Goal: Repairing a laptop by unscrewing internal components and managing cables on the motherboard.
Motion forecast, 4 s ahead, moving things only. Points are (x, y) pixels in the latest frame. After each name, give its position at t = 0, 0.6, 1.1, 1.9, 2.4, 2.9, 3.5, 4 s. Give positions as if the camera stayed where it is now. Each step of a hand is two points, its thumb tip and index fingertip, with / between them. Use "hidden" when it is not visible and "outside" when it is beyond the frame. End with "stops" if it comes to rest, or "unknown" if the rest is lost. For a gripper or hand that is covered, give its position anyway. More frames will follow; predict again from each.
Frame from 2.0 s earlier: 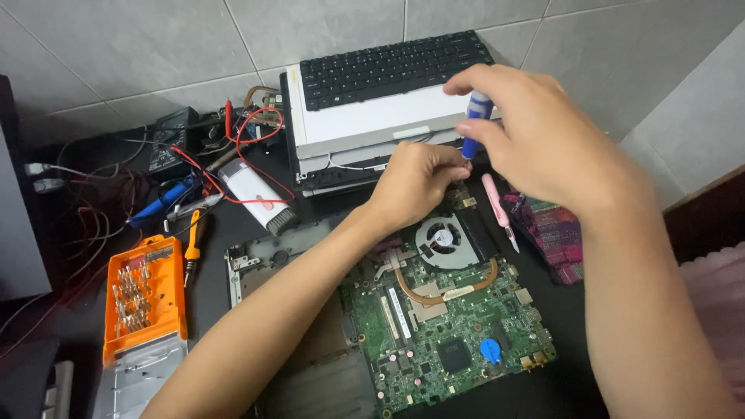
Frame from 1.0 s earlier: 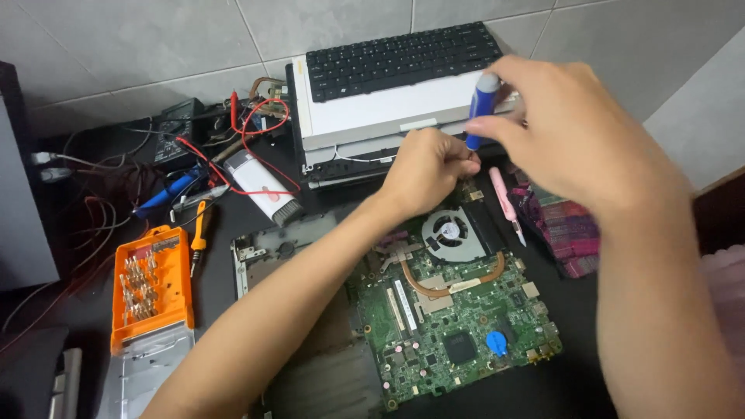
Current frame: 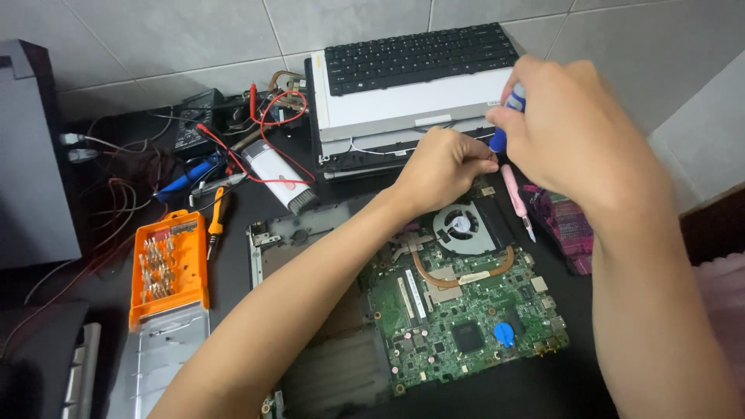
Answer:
blue-handled screwdriver: (498, 140) (486, 148) (489, 150) (492, 148) (483, 147) (485, 146) (484, 149) (488, 151)
left hand: (499, 166)/(495, 172) (489, 169)/(493, 171) (413, 216)/(411, 222) (244, 275)/(254, 268) (220, 280)/(228, 271) (225, 289)/(235, 287) stops
right hand: (498, 109)/(516, 111) (497, 125)/(533, 145) (473, 137)/(530, 133) (484, 146)/(518, 147) (465, 128)/(528, 137) (471, 130)/(530, 141) (475, 129)/(530, 134) (481, 127)/(537, 151)

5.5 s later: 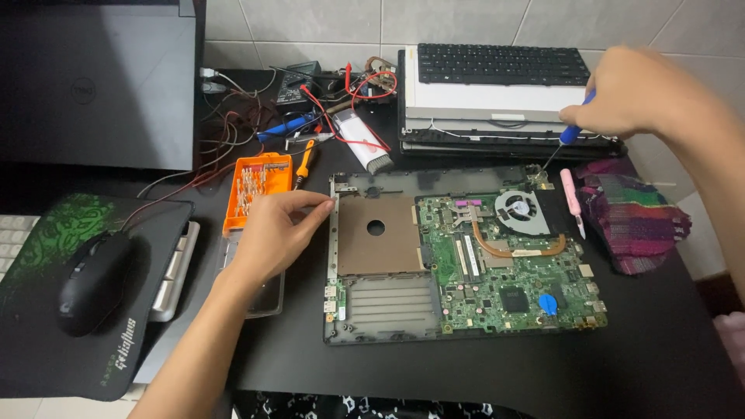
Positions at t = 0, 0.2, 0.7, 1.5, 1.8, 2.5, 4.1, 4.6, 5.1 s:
blue-handled screwdriver: (569, 134) (569, 134) (569, 133) (570, 134) (570, 133) (588, 149) hidden hidden (614, 335)
right hand: (572, 115)/(619, 119) (569, 115)/(615, 129) (568, 115)/(613, 128) (570, 114)/(621, 116) (566, 115)/(620, 122) (583, 132)/(614, 149) unknown

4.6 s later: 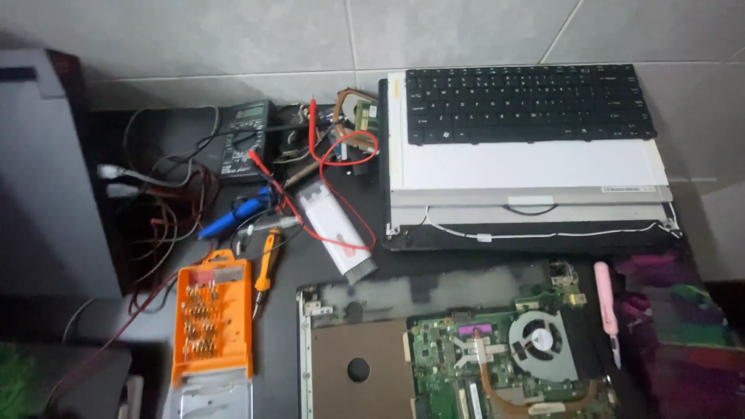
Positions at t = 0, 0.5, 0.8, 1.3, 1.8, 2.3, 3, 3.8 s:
laptop chassis with green motherboard: (462, 383) (462, 383) (462, 383) (462, 383) (472, 387) outside outside (384, 368)

